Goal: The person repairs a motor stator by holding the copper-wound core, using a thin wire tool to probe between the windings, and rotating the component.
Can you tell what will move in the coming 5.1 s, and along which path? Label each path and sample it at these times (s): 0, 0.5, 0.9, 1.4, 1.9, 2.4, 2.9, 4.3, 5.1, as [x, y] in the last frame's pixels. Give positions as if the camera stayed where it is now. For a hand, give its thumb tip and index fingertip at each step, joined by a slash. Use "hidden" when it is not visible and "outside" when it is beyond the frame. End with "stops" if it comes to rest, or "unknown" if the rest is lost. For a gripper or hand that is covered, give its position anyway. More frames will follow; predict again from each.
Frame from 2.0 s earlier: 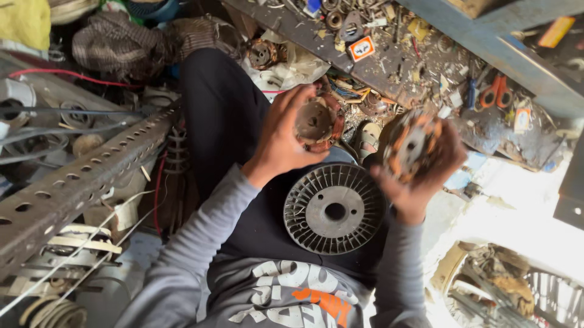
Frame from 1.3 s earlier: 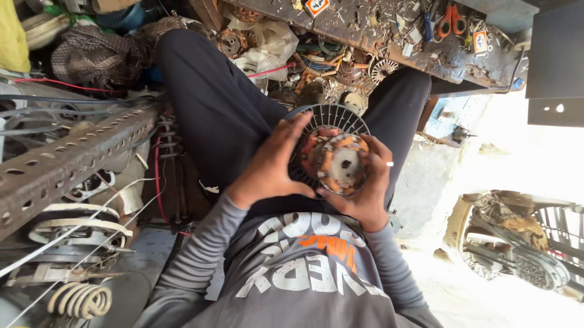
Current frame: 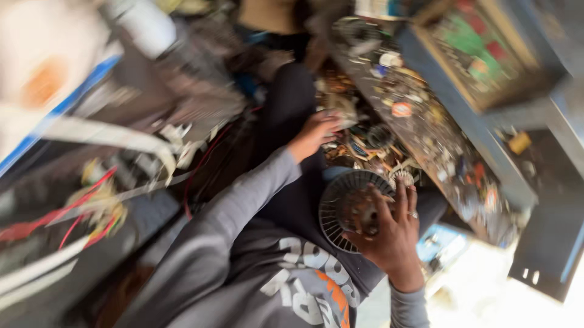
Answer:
small stator with pale core and orange windings: [367, 216] [359, 217] [371, 218] [381, 214] [382, 213] [382, 216] [385, 216] [387, 213] [382, 195]
small stator with reddish windings: [376, 190] [376, 190] [376, 190] [376, 190] [376, 190] [376, 190] [376, 190] [376, 190] [375, 176]
left hand: [337, 122]/[340, 114] [340, 125]/[340, 119] [332, 115]/[331, 109] [328, 101]/[329, 98] [323, 97]/[323, 97] [323, 93]/[325, 98] [318, 90]/[324, 96] [341, 84]/[342, 65] [360, 129]/[365, 76]
right hand: [346, 233]/[367, 183] [350, 235]/[361, 191] [348, 234]/[379, 190] [346, 225]/[403, 206] [352, 221]/[388, 211] [352, 221]/[391, 214] [355, 221]/[395, 215] [388, 207]/[401, 199] [365, 195]/[395, 191]

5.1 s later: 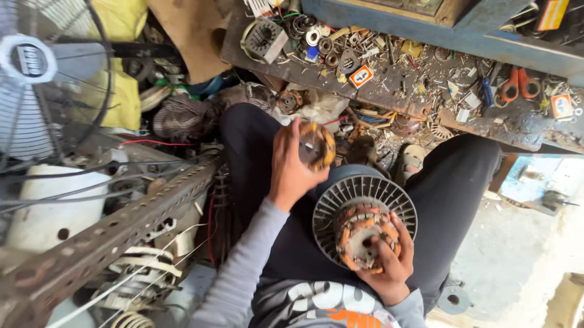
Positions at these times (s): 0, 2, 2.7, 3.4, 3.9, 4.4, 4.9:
small stator with dark core and yellow windings: [315, 147] [370, 214] [365, 212] [360, 221] [362, 221] [360, 217] [364, 215]
left hand: [326, 165]/[296, 116] [353, 242]/[372, 199] [361, 220]/[358, 215] [336, 241]/[338, 231] [364, 245]/[362, 231] [360, 235]/[357, 231] [363, 246]/[370, 195]
right hand: [353, 245]/[379, 237] [447, 138]/[482, 131] [371, 248]/[380, 243] [372, 235]/[377, 226] [389, 244]/[396, 242] [378, 255]/[386, 256] [400, 225]/[411, 213]

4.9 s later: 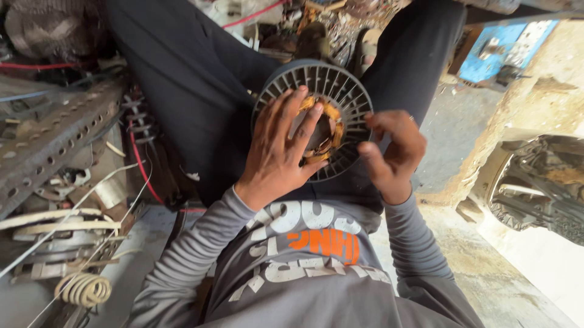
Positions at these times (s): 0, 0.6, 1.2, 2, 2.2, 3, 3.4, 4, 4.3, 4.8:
small stator with pale core and orange windings: hidden outside outside [380, 94] [315, 170] [296, 185] [296, 193] [304, 186] [305, 185] [301, 192]
small stator with reddish windings: hidden hidden hidden [336, 95] [284, 165] [267, 178] hidden hidden hidden hidden
small stator with dark core and yellow windings: [313, 130] [317, 125] [306, 143] [265, 167] [265, 167] [254, 186] hidden hidden hidden hidden
left hand: [324, 163]/[319, 103] [321, 161]/[322, 97] [324, 169]/[318, 116] [251, 149]/[239, 99] [247, 152]/[247, 100] [298, 208]/[274, 124] [294, 220]/[283, 132] [260, 195]/[286, 133] [259, 194]/[286, 134] [256, 191]/[292, 140]
right hand: [360, 134]/[372, 117] outside outside [346, 123]/[401, 36] [308, 182]/[333, 115] [298, 206]/[305, 141] [294, 214]/[310, 151] [360, 201]/[352, 133] [374, 183]/[348, 126] [363, 180]/[331, 130]

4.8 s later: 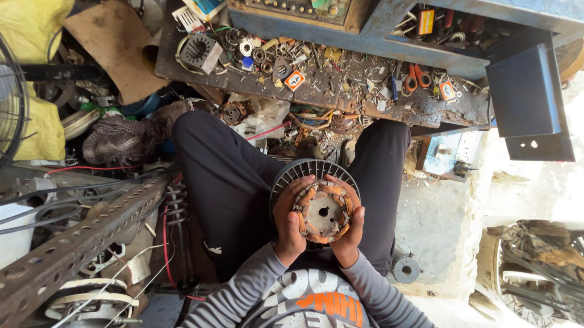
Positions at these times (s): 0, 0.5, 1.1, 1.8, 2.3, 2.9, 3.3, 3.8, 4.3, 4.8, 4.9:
small stator with pale core and orange windings: [323, 212] [329, 186] [340, 71] [359, 35] [359, 35] [359, 35] [359, 35] [359, 35] [359, 35] [359, 35] hidden
large dark copper-wound stator disc: hidden hidden hidden hidden hidden hidden hidden [283, 111] [280, 149] [314, 201] [317, 197]
large copper-wound stator with shaft: hidden hidden hidden hidden hidden hidden hidden [280, 104] [266, 148] [316, 206] [317, 202]
left hand: [291, 211]/[312, 180] [297, 184]/[316, 155] [313, 65]/[324, 62] [314, 112]/[313, 101] [256, 97]/[247, 95] [248, 102]/[240, 102] [256, 102]/[251, 101] [284, 105]/[286, 100] [280, 138]/[286, 124] [327, 206]/[334, 187] [331, 216]/[331, 180]
right hand: [365, 208]/[336, 179] [373, 183]/[340, 161] [372, 72]/[354, 62] [407, 61]/[403, 46] [386, 96]/[370, 102] [375, 93]/[359, 100] [373, 92]/[354, 103] [338, 124]/[333, 122] [325, 184]/[318, 162] [338, 151]/[337, 146] [349, 150]/[346, 146]

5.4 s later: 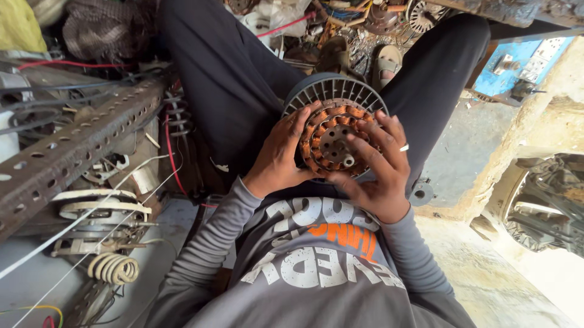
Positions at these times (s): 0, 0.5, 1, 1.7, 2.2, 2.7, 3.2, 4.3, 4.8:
large dark copper-wound stator disc: [337, 139] [344, 135] [394, 195] [449, 182] [452, 151] hidden hidden hidden hidden
large copper-wound stator with shaft: [343, 153] [343, 153] [343, 153] [330, 129] [328, 122] [330, 118] [335, 116] [331, 130] [332, 134]
left hand: [330, 176]/[307, 108] [334, 166]/[308, 97] [374, 245]/[381, 203] [344, 165]/[352, 143] [344, 146]/[335, 128] [322, 158]/[312, 132] [319, 157]/[315, 131] [327, 163]/[325, 149] [322, 166]/[322, 153]
right hand: [331, 172]/[352, 140] [387, 172]/[392, 103] [407, 233]/[431, 150] [509, 221]/[467, 144] [456, 144]/[481, 106] unknown

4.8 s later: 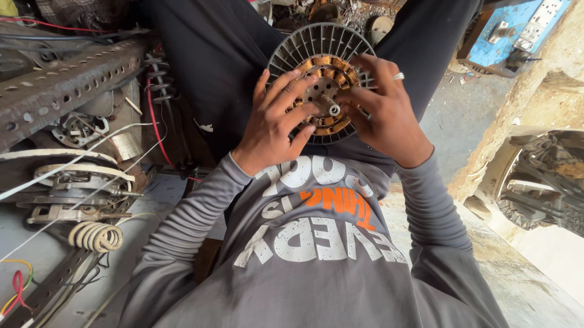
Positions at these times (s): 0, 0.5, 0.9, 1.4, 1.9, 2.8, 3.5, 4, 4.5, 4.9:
left hand: [313, 129]/[312, 115] [327, 133]/[318, 117] [336, 119]/[328, 118] [330, 116]/[327, 112] [310, 138]/[306, 122] [280, 100]/[281, 84] [293, 93]/[288, 79] [296, 95]/[290, 81] [327, 118]/[322, 97] [331, 125]/[324, 116]
right hand: [348, 107]/[342, 97] [360, 102]/[356, 96] [393, 100]/[394, 97] [346, 123]/[352, 114] [342, 131]/[350, 116] [325, 121]/[324, 109] [330, 131]/[334, 124] [362, 126]/[365, 113] [348, 123]/[354, 113] [353, 121]/[363, 116]

